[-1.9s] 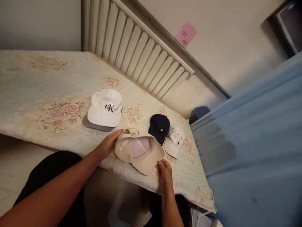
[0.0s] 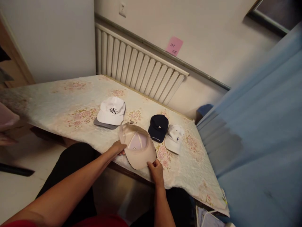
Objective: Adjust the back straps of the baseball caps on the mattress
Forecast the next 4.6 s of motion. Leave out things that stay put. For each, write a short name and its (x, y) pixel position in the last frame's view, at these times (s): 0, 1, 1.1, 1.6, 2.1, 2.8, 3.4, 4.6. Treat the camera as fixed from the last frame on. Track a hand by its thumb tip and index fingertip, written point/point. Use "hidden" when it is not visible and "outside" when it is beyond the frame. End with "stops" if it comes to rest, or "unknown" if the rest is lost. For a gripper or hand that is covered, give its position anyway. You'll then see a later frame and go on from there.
beige baseball cap: (137, 145) (139, 140) (140, 141) (142, 142) (141, 139) stops
left hand: (127, 147)/(127, 149) (131, 144)/(131, 150) (130, 146)/(130, 152) (133, 150)/(139, 146) (138, 151)/(140, 148) (136, 153)/(138, 153) (132, 153)/(138, 151) (136, 156)/(141, 151)
right hand: (149, 162)/(150, 162) (145, 154)/(149, 147) (147, 155)/(152, 148) (148, 156)/(152, 148) (146, 150)/(147, 147) (148, 149)/(148, 146) (148, 149)/(149, 146) (143, 149)/(142, 148)

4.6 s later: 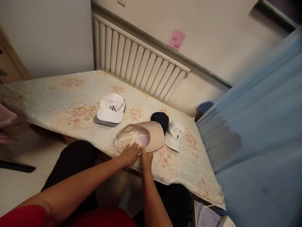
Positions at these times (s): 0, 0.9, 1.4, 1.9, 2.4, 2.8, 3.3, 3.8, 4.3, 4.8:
left hand: (137, 154)/(142, 148) (131, 152)/(136, 148) (137, 146)/(138, 143) (138, 147)/(138, 139) stops

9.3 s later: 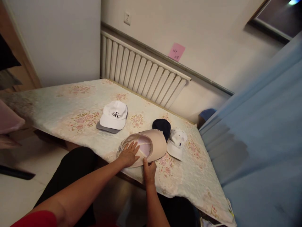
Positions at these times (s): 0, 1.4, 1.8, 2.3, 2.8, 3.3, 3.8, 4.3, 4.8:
beige baseball cap: (143, 148) (142, 147) (142, 146) (142, 146) (142, 146) (142, 146) (141, 146) (142, 144) (143, 141)
left hand: (138, 156)/(139, 146) (130, 141)/(131, 137) (136, 156)/(137, 154) (129, 162)/(135, 160) (130, 162)/(131, 164) (124, 164)/(126, 165) (124, 153)/(121, 154) (125, 144)/(125, 144) (130, 131)/(126, 135)

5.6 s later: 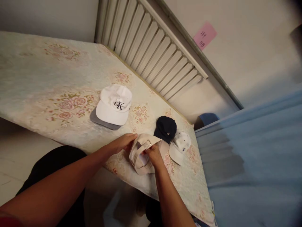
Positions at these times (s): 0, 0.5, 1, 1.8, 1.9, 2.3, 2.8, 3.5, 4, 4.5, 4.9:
beige baseball cap: (146, 153) (144, 153) (143, 153) (144, 153) (144, 152) (144, 153) (145, 154) (145, 156) (156, 150) (163, 134) (161, 119)
left hand: (139, 135)/(137, 142) (138, 134)/(141, 139) (138, 133)/(143, 137) unknown
right hand: (144, 146)/(143, 149) (134, 142)/(134, 143) unknown

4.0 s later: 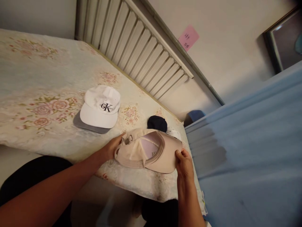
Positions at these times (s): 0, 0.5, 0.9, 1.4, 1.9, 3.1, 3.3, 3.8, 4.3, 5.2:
beige baseball cap: (147, 151) (153, 134) (150, 119) (131, 142) (128, 146) (129, 148) (131, 142) (144, 109) (137, 117) (137, 119)
left hand: (129, 134)/(134, 138) (124, 132)/(122, 136) (124, 130)/(126, 135) (122, 131)/(127, 131) (119, 134)/(121, 131) (121, 130)/(123, 128) (120, 128)/(121, 127) (120, 131)/(121, 130) stops
right hand: (176, 151)/(177, 152) (178, 137)/(178, 139) (164, 134)/(162, 131) (133, 173)/(130, 166) (141, 163)/(143, 161) (135, 172)/(134, 161) (139, 164)/(138, 157) (144, 126)/(146, 124) (140, 130)/(142, 130) (140, 133)/(142, 133)

